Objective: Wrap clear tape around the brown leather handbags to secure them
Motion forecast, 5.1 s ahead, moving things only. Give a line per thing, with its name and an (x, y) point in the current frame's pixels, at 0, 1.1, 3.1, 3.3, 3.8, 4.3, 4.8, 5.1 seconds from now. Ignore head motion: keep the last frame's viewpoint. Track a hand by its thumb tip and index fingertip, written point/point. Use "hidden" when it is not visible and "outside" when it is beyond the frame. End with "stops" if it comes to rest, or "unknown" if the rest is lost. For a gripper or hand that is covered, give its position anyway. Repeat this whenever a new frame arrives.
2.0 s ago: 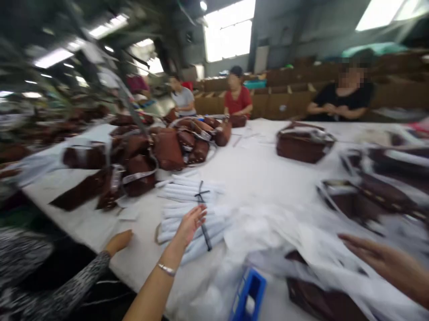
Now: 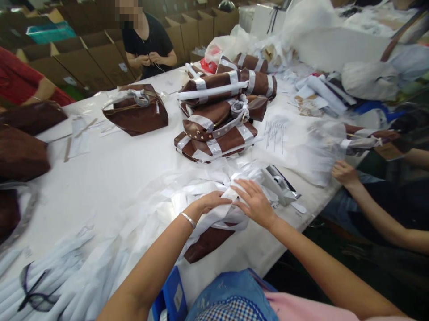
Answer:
bunch of white wrapping strips: (211, 203) (218, 203) (224, 204) (224, 205) (228, 213) (228, 210) (230, 207) (228, 206)
left hand: (234, 202)/(233, 202) (235, 206)/(234, 209) (236, 199)/(236, 197) (234, 195)/(235, 193) (229, 194)/(233, 192) (229, 197)/(234, 197) (230, 196)/(233, 196) (233, 195)/(234, 196)
right hand: (234, 204)/(231, 189) (246, 198)/(240, 194) (252, 213)/(248, 202) (254, 233)/(252, 230) (251, 208)/(244, 204) (244, 201)/(254, 208) (252, 199)/(251, 193) (251, 198)/(250, 194)

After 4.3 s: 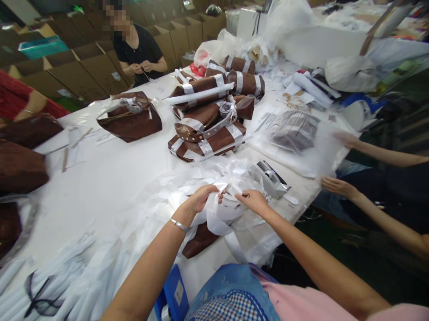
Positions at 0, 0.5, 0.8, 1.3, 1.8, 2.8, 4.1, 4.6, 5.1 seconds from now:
left hand: (220, 192)/(224, 192) (220, 191)/(223, 191) (222, 190)/(223, 191) (223, 191)/(224, 192) (221, 191)/(221, 193) (220, 192)/(219, 185) (219, 189)/(219, 188) (220, 192)/(219, 193) (220, 191)/(216, 186)
right hand: (235, 196)/(245, 202) (242, 193)/(241, 188) (241, 192)/(241, 189) (231, 196)/(231, 201) (245, 192)/(238, 193) (228, 198)/(223, 206) (227, 214)/(223, 210) (215, 215)/(212, 199) (232, 201)/(228, 195)

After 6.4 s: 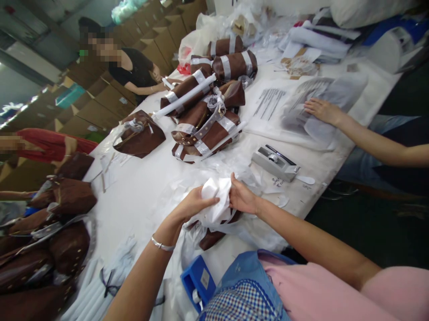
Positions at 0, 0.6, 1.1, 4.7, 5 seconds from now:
bunch of white wrapping strips: (213, 200) (211, 217) (226, 214) (85, 307) hidden
left hand: (220, 199)/(218, 194) (247, 242)/(242, 221) (218, 198)/(225, 174) outside/(119, 257) unknown
right hand: (230, 174)/(216, 194) (233, 195)/(228, 201) (244, 203)/(240, 204) unknown

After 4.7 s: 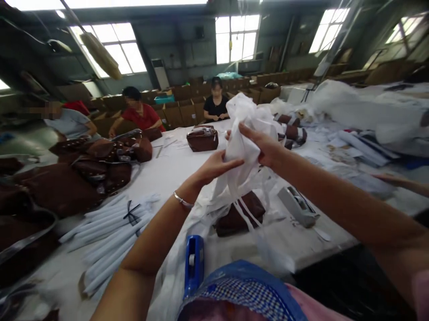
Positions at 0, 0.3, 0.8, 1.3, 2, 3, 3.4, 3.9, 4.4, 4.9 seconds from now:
bunch of white wrapping strips: (243, 156) (238, 117) (279, 118) (253, 189) (234, 202) (225, 199) (224, 196) (240, 183) (239, 157) (228, 170)
left hand: (245, 160)/(242, 157) (227, 68)/(242, 89) outside (241, 159)/(249, 147) (220, 178)/(220, 177) (204, 179)/(205, 176) (216, 168)/(217, 165) (235, 128)/(241, 122) (230, 70)/(240, 50) (206, 109)/(205, 103)
right hand: (239, 121)/(231, 132) outside/(220, 30) unknown

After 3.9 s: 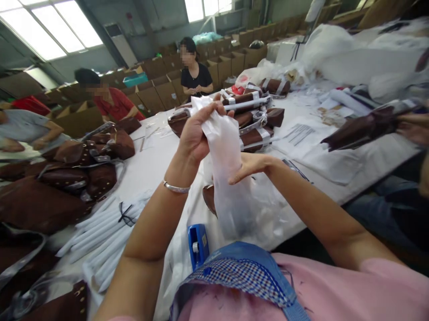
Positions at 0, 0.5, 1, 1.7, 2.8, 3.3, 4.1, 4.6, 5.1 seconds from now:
bunch of white wrapping strips: (229, 174) (222, 144) (214, 159) (208, 177) (214, 192) (210, 197) (212, 198) stops
left hand: (213, 104)/(220, 94) outside (173, 82)/(167, 71) (170, 146)/(173, 144) (231, 221)/(229, 215) (228, 226)/(227, 220) (226, 229)/(225, 223) (222, 223)/(220, 219) (224, 225)/(222, 219)
right hand: (231, 183)/(220, 174) (239, 206)/(218, 196) (242, 225)/(221, 210) (236, 204)/(233, 204) (232, 212)/(229, 212) (228, 220)/(226, 216) (227, 218)/(229, 218) (227, 221)/(227, 218) (225, 228)/(222, 221)

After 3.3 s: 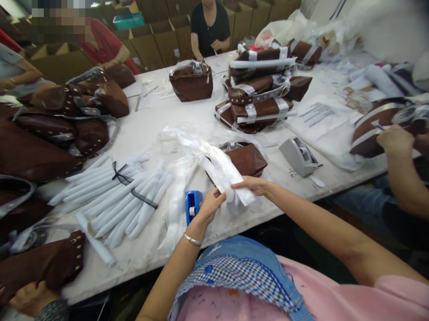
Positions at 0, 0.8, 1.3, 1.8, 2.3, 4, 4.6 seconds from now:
left hand: (231, 192)/(230, 187) (228, 195)/(227, 191) (224, 190)/(222, 187) (226, 192)/(224, 186) (218, 188)/(215, 186) unknown
right hand: (231, 187)/(228, 184) (231, 185)/(232, 186) (230, 187)/(230, 186) (228, 194)/(224, 188) (231, 185)/(228, 188) (236, 218)/(227, 207) (237, 199)/(240, 191)

